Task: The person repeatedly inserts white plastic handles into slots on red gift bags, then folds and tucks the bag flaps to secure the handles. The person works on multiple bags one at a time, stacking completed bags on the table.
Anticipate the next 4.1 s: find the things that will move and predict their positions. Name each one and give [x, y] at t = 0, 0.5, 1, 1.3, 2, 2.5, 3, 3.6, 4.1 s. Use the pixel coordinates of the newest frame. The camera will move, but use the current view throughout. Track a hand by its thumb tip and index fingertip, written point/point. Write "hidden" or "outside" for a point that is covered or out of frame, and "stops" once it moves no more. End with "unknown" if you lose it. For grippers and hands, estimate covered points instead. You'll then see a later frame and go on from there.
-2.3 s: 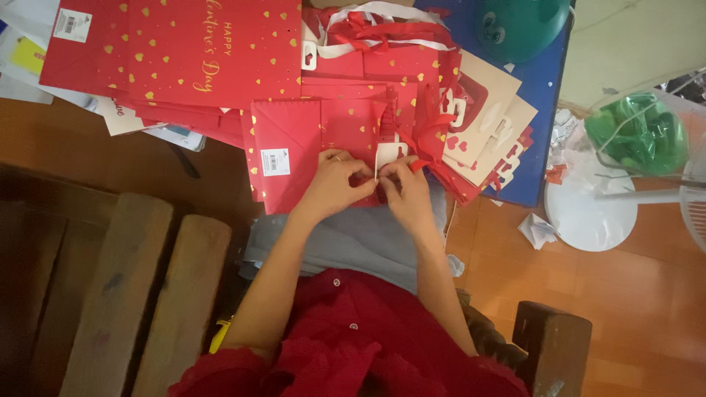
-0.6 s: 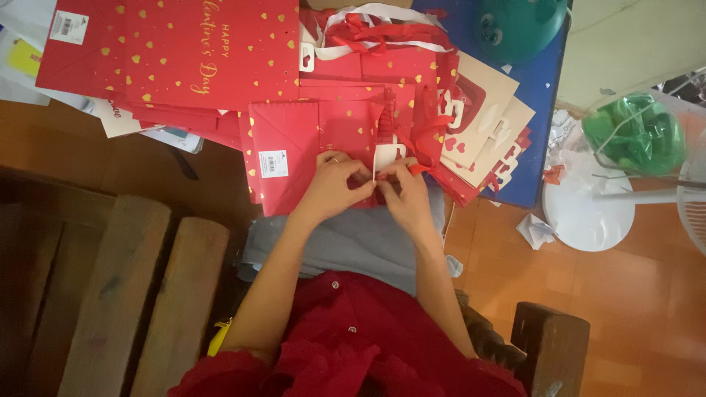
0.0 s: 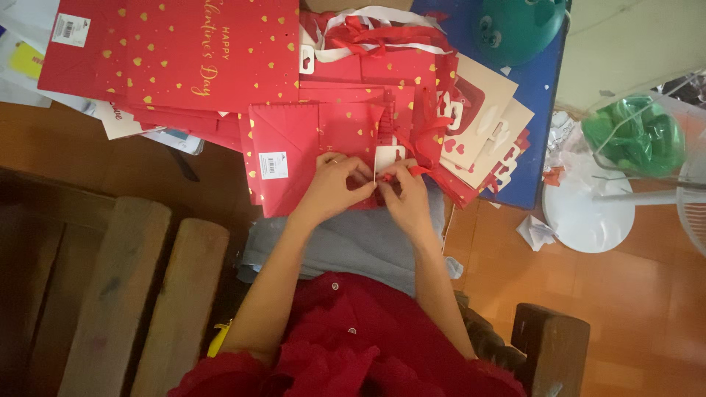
red gift bag with gold hearts: [318, 158] [317, 157] [318, 157] [318, 158] [324, 156] [323, 158] [333, 159] [230, 62] [230, 62]
red gift bag with gold hearts: hidden hidden hidden hidden hidden hidden [256, 169] [256, 169] [307, 147]
red ribbon handle: [414, 168] [412, 166] [413, 167] [412, 169] [457, 98] hidden hidden hidden hidden
left hand: [372, 188]/[366, 179] [372, 186]/[370, 181] [370, 186]/[365, 184] [378, 190]/[365, 180] [385, 186]/[372, 167] [377, 212]/[384, 163] [398, 219]/[403, 208] [360, 194]/[365, 186] [376, 144]/[364, 115]
right hand: [383, 184]/[383, 175] [390, 182]/[385, 171] [388, 182]/[381, 173] [387, 182]/[382, 173] [446, 83]/[441, 81] [429, 126]/[429, 113] [413, 180]/[409, 169] [378, 127]/[372, 112] [405, 152]/[406, 135]

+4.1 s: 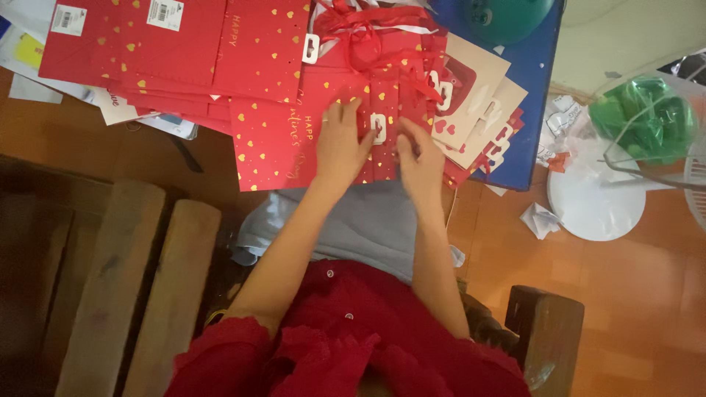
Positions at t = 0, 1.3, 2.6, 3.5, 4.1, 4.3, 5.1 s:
red gift bag with gold hearts: [303, 135] [311, 149] [296, 154] [298, 151] stops
red ribbon handle: hidden hidden [334, 143] [337, 147] [335, 141] [338, 135] [339, 128]
left hand: [372, 130]/[358, 101] [357, 143]/[358, 140] [331, 139]/[331, 138] [334, 135]/[332, 131] [337, 131]/[332, 129] [357, 148]/[343, 135] [343, 132]/[335, 133]
right hand: [401, 138]/[402, 120] [371, 152]/[370, 137] [361, 146]/[361, 142] stops

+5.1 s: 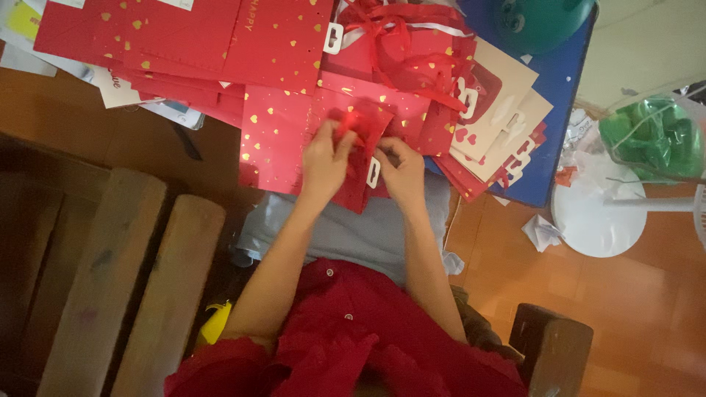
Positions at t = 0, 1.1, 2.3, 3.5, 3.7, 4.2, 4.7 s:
red gift bag with gold hearts: [308, 143] [308, 144] [304, 148] [327, 146] [326, 146] stops
red ribbon handle: [349, 126] [354, 139] [336, 145] hidden hidden hidden hidden
left hand: [354, 131]/[345, 131] [362, 147]/[353, 140] [328, 127]/[321, 130] [392, 179]/[368, 169] [394, 177]/[367, 166] [378, 179]/[366, 170] [372, 173]/[364, 166]
right hand: [374, 149]/[373, 145] [375, 150]/[372, 148] [368, 151]/[368, 153] [394, 170]/[389, 156] [392, 171]/[384, 155] [387, 174]/[385, 168] [381, 169]/[380, 161]

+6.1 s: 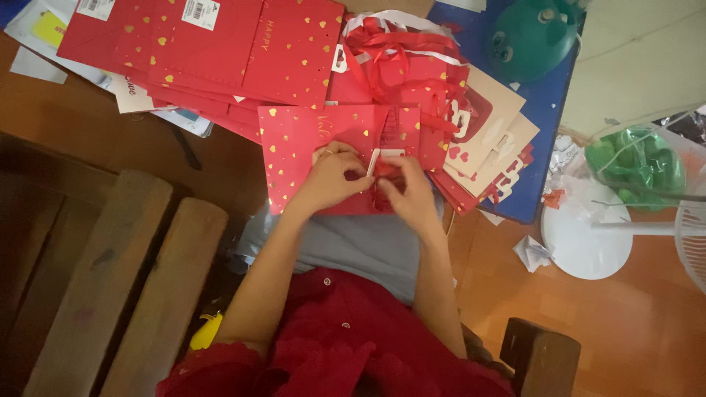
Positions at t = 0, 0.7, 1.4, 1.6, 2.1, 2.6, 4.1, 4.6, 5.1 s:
right hand: [383, 183]/[388, 164] [378, 187]/[382, 169] [377, 185]/[381, 174] [384, 179]/[386, 173] [384, 176]/[389, 169] [381, 179]/[384, 172] [386, 184]/[389, 171] [383, 181]/[389, 162] [380, 186]/[385, 178]

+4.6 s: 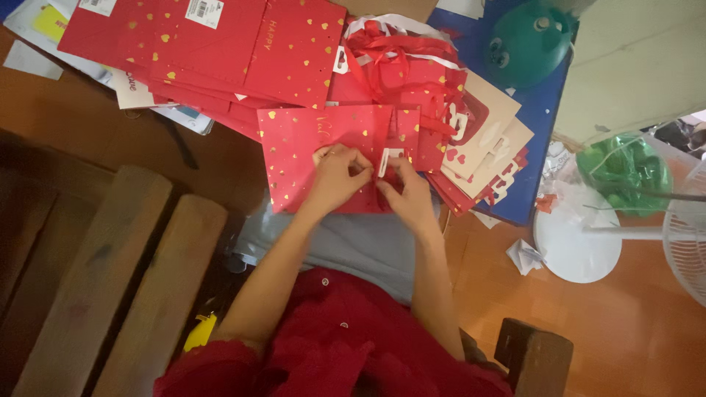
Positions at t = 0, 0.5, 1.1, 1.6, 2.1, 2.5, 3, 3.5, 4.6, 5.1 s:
red gift bag with gold hearts: [325, 159] [325, 158] [325, 159] [326, 159] [331, 159] [329, 167] [331, 169] [341, 122] [328, 176] [326, 157]
red ribbon handle: hidden hidden hidden hidden [427, 181] [424, 75] hidden hidden hidden hidden
red ribbon handle: hidden hidden hidden hidden hidden hidden hidden [408, 165] [369, 178] [362, 171]
left hand: [370, 173]/[367, 173] [364, 184]/[360, 182] [370, 184]/[364, 183] [377, 188]/[367, 182] [368, 185]/[358, 176] [355, 191]/[351, 180] [356, 185]/[352, 178] [374, 183]/[373, 178] [367, 181]/[361, 181] [372, 177]/[367, 168]
right hand: [381, 183]/[387, 163] [377, 188]/[383, 180] [391, 178]/[388, 174] [396, 178]/[387, 170] [438, 164]/[427, 157] [435, 66]/[440, 44] [393, 178]/[390, 159] [404, 175]/[401, 177] [384, 176]/[386, 173] [389, 172]/[390, 171]

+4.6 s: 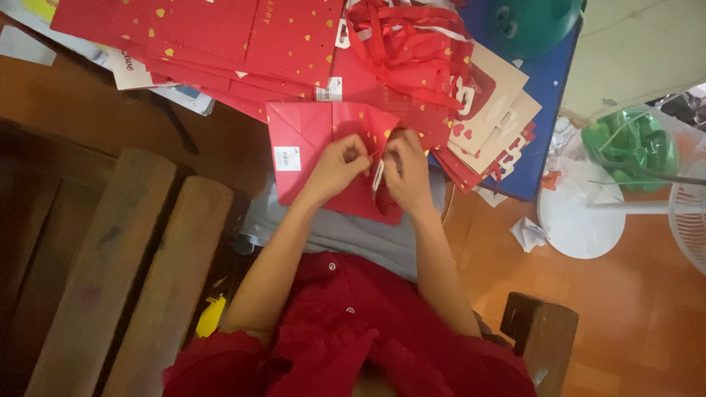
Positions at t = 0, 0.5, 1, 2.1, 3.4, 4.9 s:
red gift bag with gold hearts: [331, 157] [328, 138] [324, 141] [320, 146] [321, 146] [321, 152]
red ribbon handle: [373, 158] [365, 151] [364, 152] [358, 153] [367, 154] [345, 157]
left hand: [370, 161]/[365, 161] [375, 157]/[370, 147] [360, 145]/[358, 146] [357, 145]/[355, 144] [378, 163]/[370, 147] [343, 133]/[341, 131]
right hand: [387, 155]/[390, 152] [392, 152]/[394, 150] [386, 160]/[384, 158] [381, 161]/[377, 159] [386, 163]/[381, 161] [380, 167]/[382, 167]

